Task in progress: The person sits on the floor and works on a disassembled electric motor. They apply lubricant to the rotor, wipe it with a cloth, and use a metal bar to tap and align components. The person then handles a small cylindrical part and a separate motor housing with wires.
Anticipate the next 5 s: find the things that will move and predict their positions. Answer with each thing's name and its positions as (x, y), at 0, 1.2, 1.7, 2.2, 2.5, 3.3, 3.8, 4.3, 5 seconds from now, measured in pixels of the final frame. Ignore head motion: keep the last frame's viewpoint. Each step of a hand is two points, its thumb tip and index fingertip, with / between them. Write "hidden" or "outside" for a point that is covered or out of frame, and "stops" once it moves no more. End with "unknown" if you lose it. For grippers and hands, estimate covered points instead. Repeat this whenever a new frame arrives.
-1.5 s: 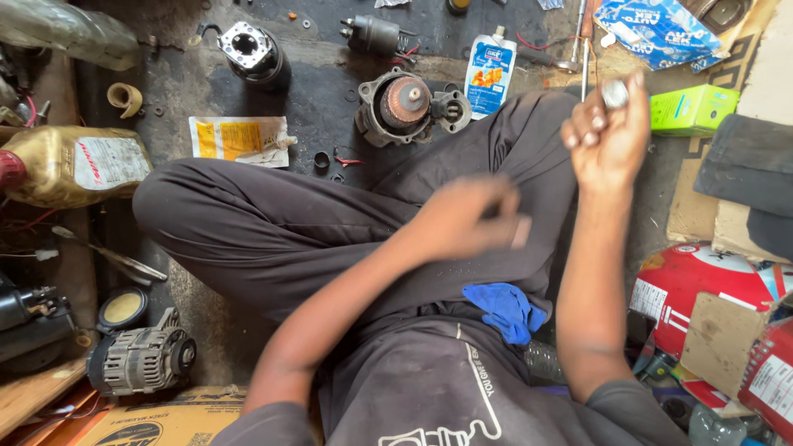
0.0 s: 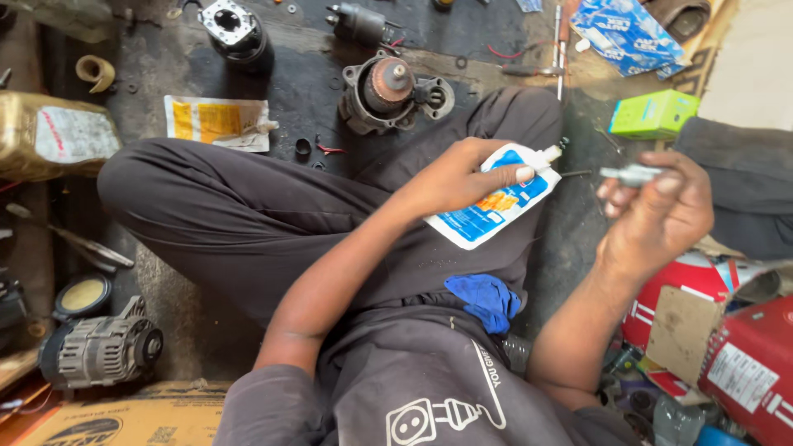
blue and white grease pouch: (493, 198) (526, 185) (434, 154) (294, 88) (311, 102) (300, 93) stops
small metal cylindrical plunger: (634, 176) (605, 189) (594, 183) (471, 30) (474, 40) (468, 24) hidden hidden (470, 23)
flat worn yellow hacksaw blade: hidden hidden hidden hidden hidden hidden outside outside (442, 81)
left hand: (532, 176)/(542, 159) (524, 197)/(540, 169) (444, 173)/(441, 146) (286, 59)/(278, 36) (306, 78)/(294, 57) (344, 105)/(332, 67) (391, 124)/(381, 43) (408, 106)/(396, 61) (419, 105)/(402, 73)
right hand: (672, 185)/(647, 172) (610, 199)/(611, 174) (625, 186)/(621, 167) (474, 38)/(476, 28) (472, 49)/(482, 34) (467, 32)/(487, 12) outside (443, 5)/outside (441, 136)/(455, 100)

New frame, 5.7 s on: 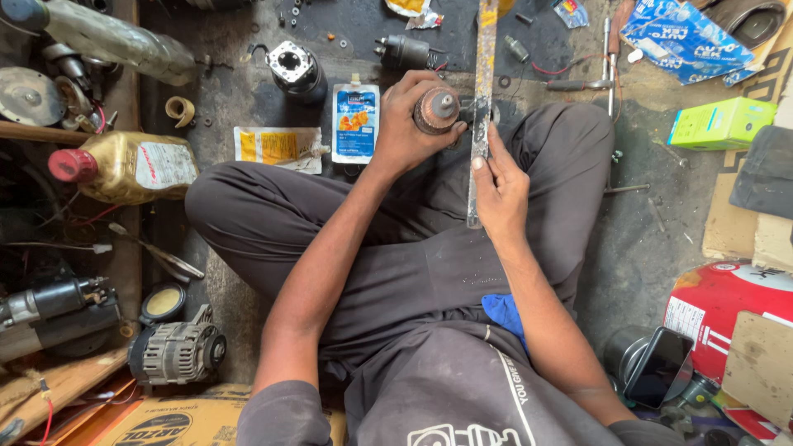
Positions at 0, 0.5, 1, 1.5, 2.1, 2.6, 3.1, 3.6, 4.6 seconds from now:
flat worn yellow hacksaw blade: (482, 105) (466, 121) (524, 103) (482, 133) (480, 133) (478, 121) (479, 120) (479, 121) (471, 147)
left hand: (461, 129)/(448, 97) (460, 130)/(450, 95) (460, 130)/(448, 95) (456, 119)/(440, 78) (457, 117)/(448, 80) (462, 116)/(452, 79) (455, 117)/(445, 79) (454, 122)/(443, 79) (453, 130)/(449, 94)
right hand: (475, 161)/(491, 125) (471, 154)/(474, 124) (504, 151)/(528, 114) (482, 153)/(497, 111) (479, 150)/(491, 109) (480, 153)/(491, 110) (477, 131)/(489, 96) (475, 132)/(488, 95) (465, 167)/(478, 138)

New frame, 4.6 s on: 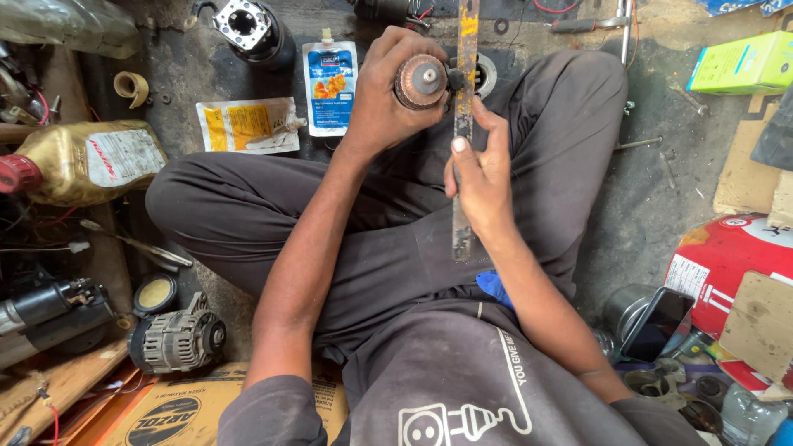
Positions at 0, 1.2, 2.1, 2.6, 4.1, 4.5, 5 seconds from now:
small metal cylindrical plunger: outside outside (545, 46) (503, 73) hidden hidden hidden
flat worn yellow hacksaw blade: (465, 114) outside stops
left hand: (441, 100)/(434, 59) (443, 113)/(416, 21) (445, 112)/(432, 47) (448, 113)/(432, 48) (447, 108)/(423, 44) (447, 102)/(425, 60) (446, 101)/(431, 62)
right hand: (458, 142)/(472, 105) (637, 25)/outside (538, 63)/(549, 35) (494, 87)/(505, 59) (468, 13)/(460, 50) (464, 18)/(466, 49) (478, 27)/(468, 52)

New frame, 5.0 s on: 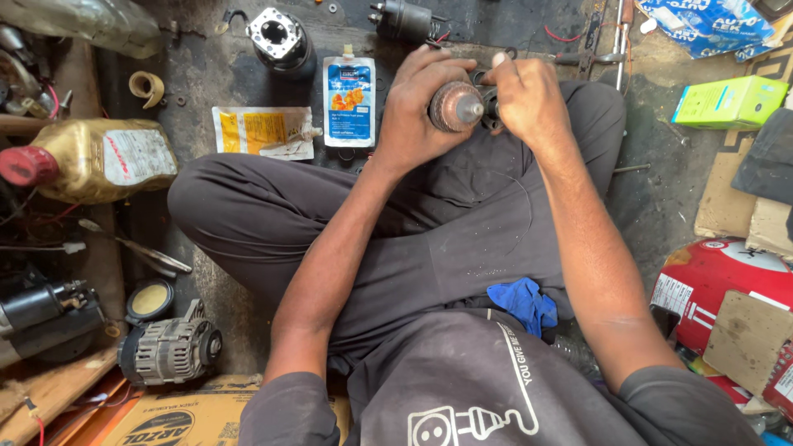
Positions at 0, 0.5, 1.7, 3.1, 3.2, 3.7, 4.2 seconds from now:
starter motor housing with copper rotor: (458, 107) (454, 93) (457, 100) (467, 101) (463, 89) (475, 110) (475, 114)
left hand: (471, 117)/(462, 80) (477, 97)/(452, 71) (465, 125)/(447, 77) (488, 107)/(471, 76) (486, 96)/(465, 69) (491, 124)/(487, 89) (490, 124)/(492, 94)
right hand: (502, 54)/(488, 76) (476, 56)/(480, 96) (485, 60)/(484, 96) (514, 94)/(497, 84) (521, 92)/(500, 85) (515, 110)/(513, 94) (515, 98)/(520, 82)

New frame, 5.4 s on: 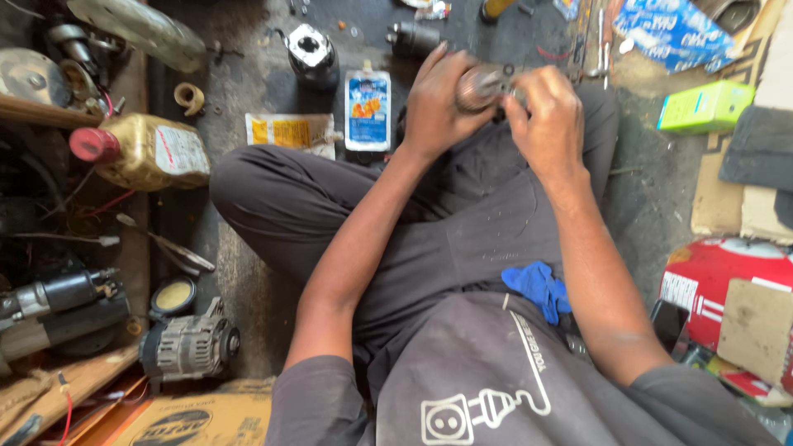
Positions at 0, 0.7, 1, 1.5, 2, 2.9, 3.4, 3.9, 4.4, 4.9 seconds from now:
small metal cylindrical plunger: (511, 92) (564, 66) (507, 50) stops
starter motor housing with copper rotor: (478, 89) (473, 101) (466, 94) (457, 80) (477, 100) (474, 100) (473, 105) (476, 105) (477, 104) (471, 102)
left hand: (499, 101)/(480, 69) (484, 121)/(474, 76) (478, 108)/(469, 82) (479, 92)/(470, 69) (485, 137)/(470, 59) (480, 144)/(462, 58) stops
right hand: (506, 99)/(516, 88) (580, 61)/(577, 62) (513, 45)/(517, 44) (517, 50)/(527, 34) (514, 94)/(503, 77) (509, 100)/(496, 84) (506, 100)/(495, 87) (508, 101)/(496, 87) (503, 104)/(496, 89) (511, 64)/(521, 46)

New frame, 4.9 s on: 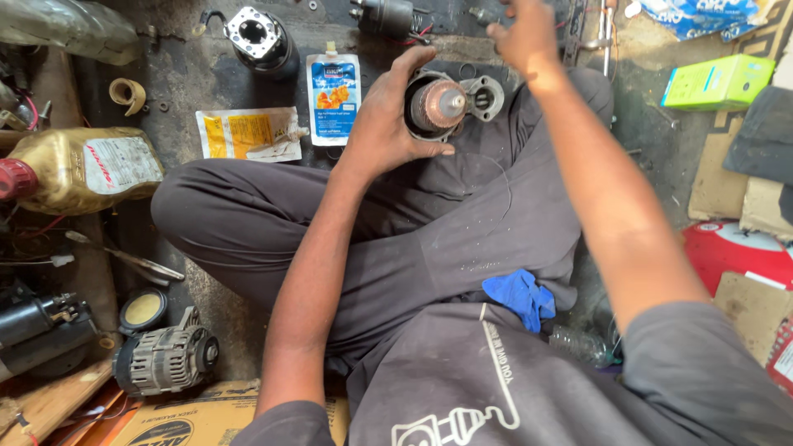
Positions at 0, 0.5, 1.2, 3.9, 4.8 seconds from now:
small metal cylindrical plunger: (484, 17) (536, 34) (473, 90) hidden (498, 100)
starter motor housing with copper rotor: (440, 104) (443, 103) (442, 101) (461, 105) (454, 92)
left hand: (452, 154)/(426, 47) (450, 148)/(428, 43) (445, 144)/(424, 43) (438, 150)/(420, 56) (463, 127)/(447, 53)
right hand: (496, 31)/(508, 9) (530, 57)/(536, 30) (504, 107)/(480, 98) outside (518, 87)/(512, 71)

